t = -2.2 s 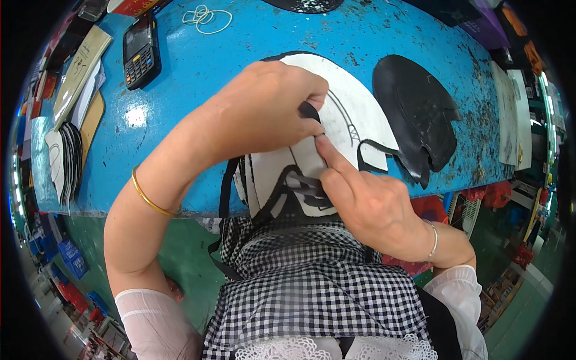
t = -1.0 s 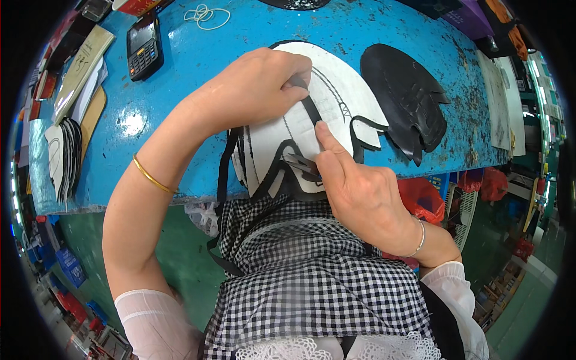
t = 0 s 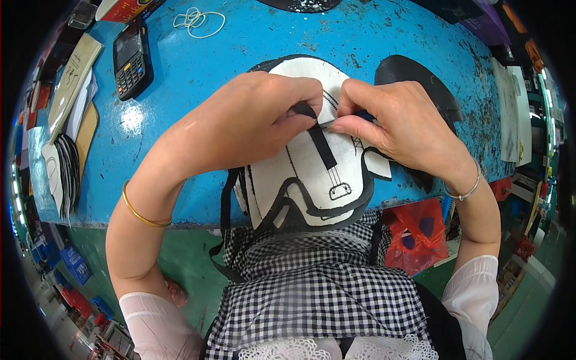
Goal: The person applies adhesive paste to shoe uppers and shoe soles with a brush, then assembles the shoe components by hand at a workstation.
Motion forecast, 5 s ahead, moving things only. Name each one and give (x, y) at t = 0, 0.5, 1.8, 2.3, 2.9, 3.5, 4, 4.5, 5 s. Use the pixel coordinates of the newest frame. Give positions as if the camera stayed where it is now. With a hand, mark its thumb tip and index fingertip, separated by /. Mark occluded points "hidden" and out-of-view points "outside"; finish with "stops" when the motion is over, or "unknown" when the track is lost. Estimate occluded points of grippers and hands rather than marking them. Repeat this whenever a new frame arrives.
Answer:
black fabric tape: (310, 119) (309, 108) (312, 173) (314, 161) (314, 168) (319, 174) (318, 175) (312, 156) (310, 156)
blue thread snips: (347, 120) (298, 173) (484, 136) (346, 183) (378, 147) (376, 148) (346, 195) (341, 166) (361, 174)
left hand: (304, 123)/(303, 112) (305, 119)/(304, 109) (312, 190)/(315, 182) (310, 167)/(302, 152) (315, 188)/(318, 178) (315, 180)/(319, 170) (312, 180)/(312, 173) (303, 159)/(300, 151) (302, 159)/(303, 152)
right hand: (339, 133)/(353, 113) (323, 173)/(328, 166) (475, 139)/(470, 131) (362, 184)/(361, 175) (373, 157)/(375, 151) (373, 160)/(373, 150) (359, 188)/(358, 180) (352, 169)/(351, 160) (359, 184)/(360, 166)

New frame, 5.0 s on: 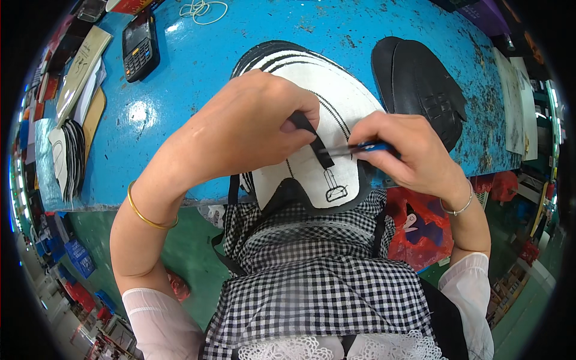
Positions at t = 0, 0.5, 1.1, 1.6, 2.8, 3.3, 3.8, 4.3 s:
black fabric tape: (308, 130) (372, 177) (373, 209) (386, 216) (371, 228) (383, 180) (363, 231) (365, 199)
blue thread snips: (360, 148) (446, 163) (481, 170) (454, 257) hidden (535, 142) (529, 150) (525, 143)
left hand: (300, 134)/(300, 126) (336, 194)/(333, 187) (301, 232)/(340, 207) (363, 243)/(364, 239) (246, 271)/(264, 267) (235, 244)/(245, 239) (245, 260)/(222, 300) (241, 249)/(232, 260)
right hand: (359, 159)/(359, 140) (402, 186)/(401, 172) (442, 189)/(447, 177) (399, 241)/(399, 226) (534, 140)/(529, 146) (530, 138)/(527, 147) (525, 141)/(521, 153) (521, 137)/(517, 150)

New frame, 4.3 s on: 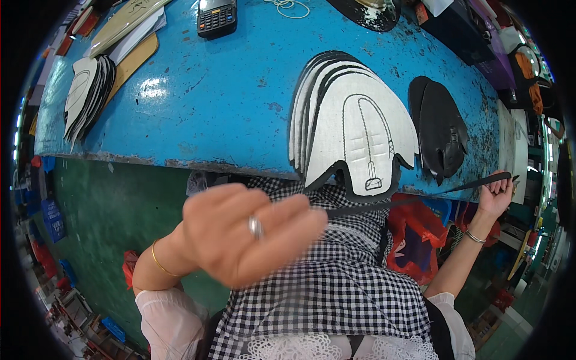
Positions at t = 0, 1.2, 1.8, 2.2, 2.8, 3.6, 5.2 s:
black fabric tape: (383, 204) (364, 162) (361, 166) (360, 164) (355, 157) (323, 96) (361, 141)
blue thread snips: (514, 181) (421, 229) (378, 228) (376, 223) (376, 227) (412, 223) (414, 154)
left hand: (294, 214)/(295, 216) (353, 155)/(347, 144) (359, 144)/(348, 127) (364, 141)/(359, 132) (353, 132)/(347, 123) (247, 11)/(249, 2) (358, 148)/(357, 143)
right hand: (511, 176)/(506, 186) (390, 239)/(393, 238) (370, 237)/(368, 240) (366, 232)/(363, 235) (365, 235)/(361, 236) (388, 232)/(387, 231) (407, 158)/(409, 152)

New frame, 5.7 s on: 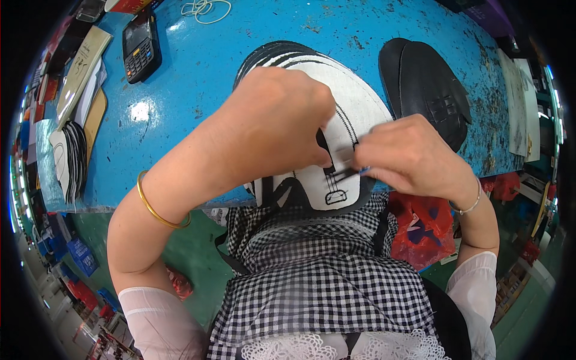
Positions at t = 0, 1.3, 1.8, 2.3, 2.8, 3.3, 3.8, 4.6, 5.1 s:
black fabric tape: (323, 146) (317, 233) (304, 202) (306, 197) (300, 172) (301, 170) (299, 168) (270, 103) (317, 148)
blue thread snips: (351, 171) (382, 62) (382, 62) (382, 62) (382, 62) (382, 62) (382, 62) (382, 62) (381, 68)
small glue brush: hidden outside (347, 164) (329, 139) (330, 152) (327, 168) (330, 166) outside hidden
left hand: (310, 138)/(301, 123) (315, 239)/(316, 232) (292, 202)/(287, 194) (295, 200)/(291, 194) (286, 176)/(279, 179) (286, 175)/(280, 177) (283, 176)/(277, 177) (267, 109)/(264, 97) (313, 156)/(311, 145)
right hand: (367, 168)/(364, 160) outside (357, 179)/(353, 153) (332, 156)/(327, 129) (335, 164)/(327, 139) (341, 186)/(335, 166) (345, 180)/(339, 146) (388, 55)/(389, 39) (393, 82)/(399, 60)

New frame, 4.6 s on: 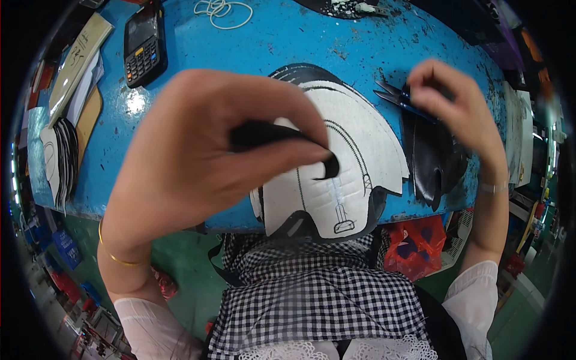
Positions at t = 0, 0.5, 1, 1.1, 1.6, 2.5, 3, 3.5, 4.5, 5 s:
black fabric tape: (306, 146) (336, 183) (334, 179) (335, 179) (329, 166) (332, 167) (333, 163) (331, 160) (329, 155) (328, 140)
blue thread snips: (403, 100) (404, 106) (408, 177) (368, 202) (361, 198) (357, 237) (329, 244) (358, 183) (361, 165) (312, 207)
left hand: (303, 154)/(299, 137) (331, 190)/(330, 180) (328, 183)/(327, 174) (328, 184)/(329, 173) (317, 166)/(317, 151) (321, 167)/(322, 155) (323, 167)/(322, 153) (322, 164)/(318, 152) (319, 160)/(321, 151) (322, 150)/(323, 143)
right hand: (414, 95)/(416, 76) (411, 118)/(421, 98) (398, 181)/(396, 165) (382, 200)/(380, 189) (372, 193)/(378, 187) (368, 217)/(371, 212) (356, 237)/(359, 236) (376, 180)/(375, 175) (357, 174)/(373, 152) (344, 210)/(335, 191)

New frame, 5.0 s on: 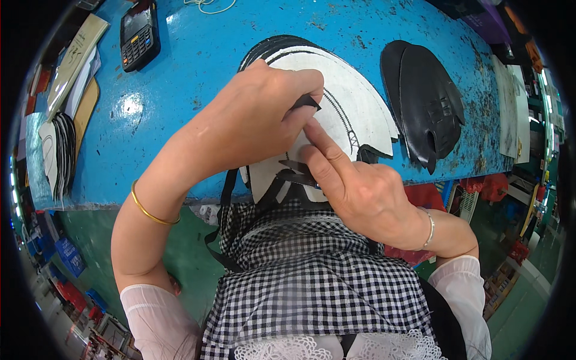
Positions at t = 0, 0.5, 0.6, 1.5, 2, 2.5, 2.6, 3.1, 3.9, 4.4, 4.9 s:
black fabric tape: (308, 102) (285, 70) (257, 38) (315, 153) (324, 135) (339, 142) (339, 142) (340, 134) (340, 115) (345, 71) (322, 117)
blue thread snips: (299, 171) (365, 130) (389, 122) (492, 129) (420, 157) (388, 156) (377, 163) (356, 169) (374, 134) (324, 169) hidden
black shoe upper with white lining: (320, 130) (315, 119) (323, 104) (426, 96) (433, 96) (433, 96) (433, 96) (433, 96) (433, 96) (433, 96) hidden
black shoe upper with white lining: hidden hidden (337, 130) (337, 130) (337, 130) (337, 130) (337, 130) (337, 130) (337, 130) (337, 130) (442, 116)
left hand: (303, 112)/(302, 105) (282, 75)/(281, 73) (246, 48)/(253, 52) (303, 153)/(307, 149) (318, 148)/(320, 142) (334, 147)/(336, 141) (333, 147)/(336, 143) (330, 124)/(329, 107) (328, 117)/(330, 113) (346, 84)/(340, 84) (323, 123)/(323, 118)
right hand: (333, 176)/(321, 155) (350, 157)/(349, 136) (369, 135)/(368, 120) (471, 123)/(465, 112) (410, 158)/(413, 145) (378, 164)/(380, 156) (375, 167)/(377, 158) (365, 173)/(371, 167) (369, 141)/(384, 128) (347, 176)/(344, 153) (484, 140)/(472, 119)

